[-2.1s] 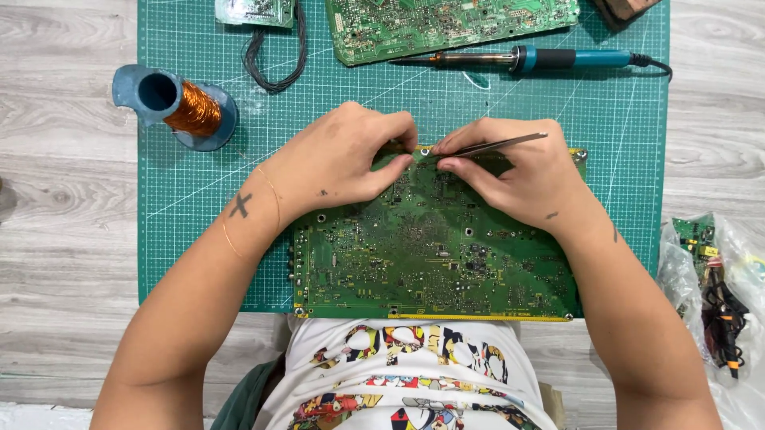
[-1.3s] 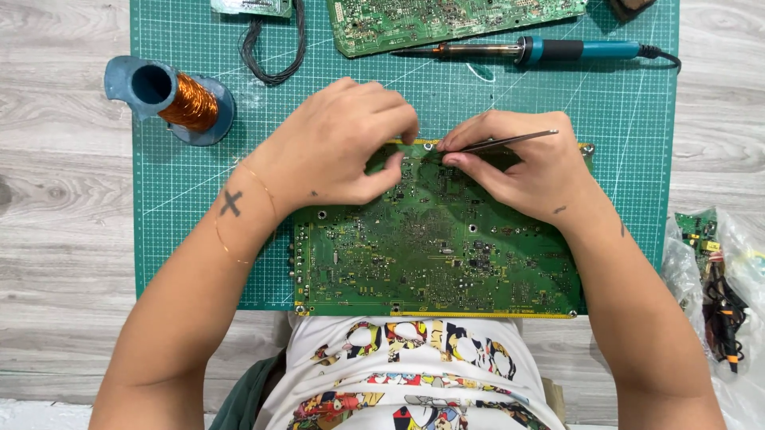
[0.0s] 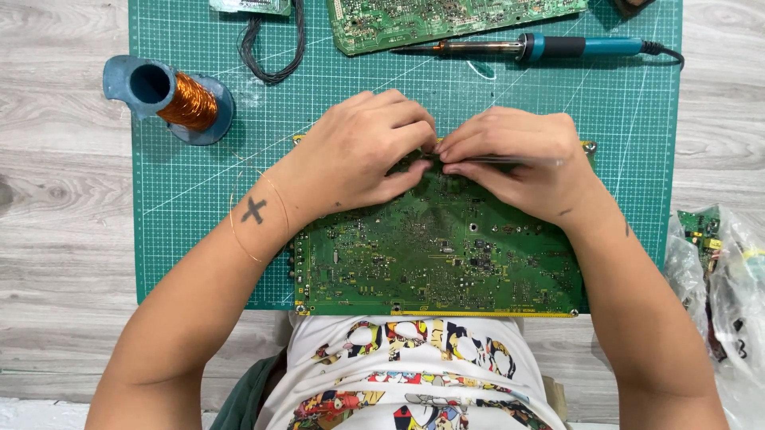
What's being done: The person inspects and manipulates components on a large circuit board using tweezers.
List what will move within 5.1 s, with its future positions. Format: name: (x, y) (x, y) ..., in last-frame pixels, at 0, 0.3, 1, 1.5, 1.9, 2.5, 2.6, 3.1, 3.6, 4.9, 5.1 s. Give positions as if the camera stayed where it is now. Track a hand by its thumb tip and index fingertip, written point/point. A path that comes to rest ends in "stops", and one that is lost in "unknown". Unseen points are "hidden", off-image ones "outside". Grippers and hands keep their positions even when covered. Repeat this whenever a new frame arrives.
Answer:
metal tweezers: (496, 159) (496, 153) (482, 167) (479, 162) (480, 162) (500, 156) (500, 156) (498, 158) (485, 164) stops
right hand: (451, 167)/(451, 155) (465, 162)/(474, 145) (452, 172)/(449, 153) (452, 171)/(450, 156) (449, 171)/(445, 158) (461, 168)/(448, 151) (457, 168)/(450, 154) (461, 173)/(448, 156) stops

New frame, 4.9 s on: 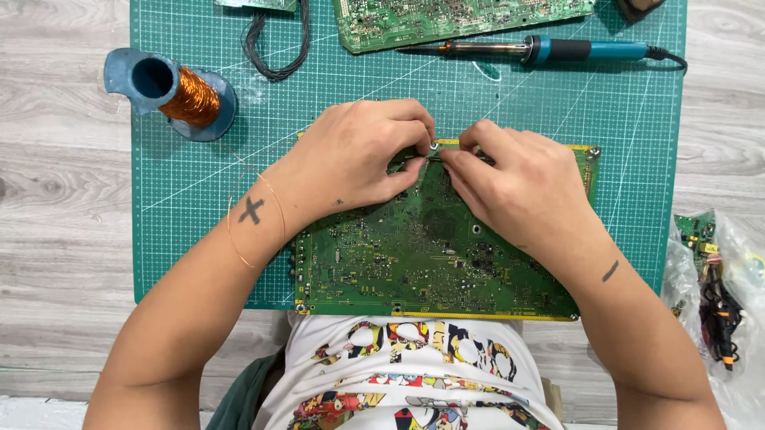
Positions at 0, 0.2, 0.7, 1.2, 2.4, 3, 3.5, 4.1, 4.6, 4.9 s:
metal tweezers: (488, 161) (487, 160) (504, 159) (489, 164) (506, 162) hidden hidden hidden hidden hidden
left hand: (419, 164)/(417, 152) (420, 166)/(418, 153) (423, 168)/(425, 151) (420, 168)/(419, 152) (418, 169)/(419, 151) (408, 157)/(401, 145) (387, 143)/(380, 133) (321, 256)/(335, 216) (383, 154)/(381, 143) (370, 168)/(360, 166)
right hand: (448, 170)/(452, 159) (447, 168)/(450, 157) (459, 171)/(451, 157) (451, 170)/(453, 160) (458, 172)/(454, 159) (483, 146)/(477, 130) (480, 161)/(477, 147) (474, 160)/(471, 144) (474, 167)/(469, 144) (470, 170)/(459, 147)

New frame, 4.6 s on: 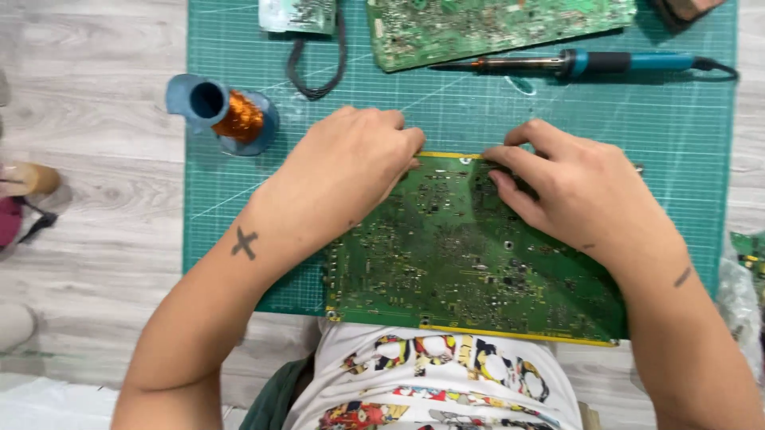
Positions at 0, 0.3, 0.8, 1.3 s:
large green circuit board with yellow edges: (477, 246) (477, 246) (470, 233) (520, 247)
left hand: (406, 163)/(404, 152) (392, 176)/(383, 174) (373, 166)/(351, 146) (419, 205)/(405, 174)
right hand: (496, 177)/(492, 154) (492, 180)/(482, 158) (458, 181)/(454, 164) (473, 199)/(473, 184)

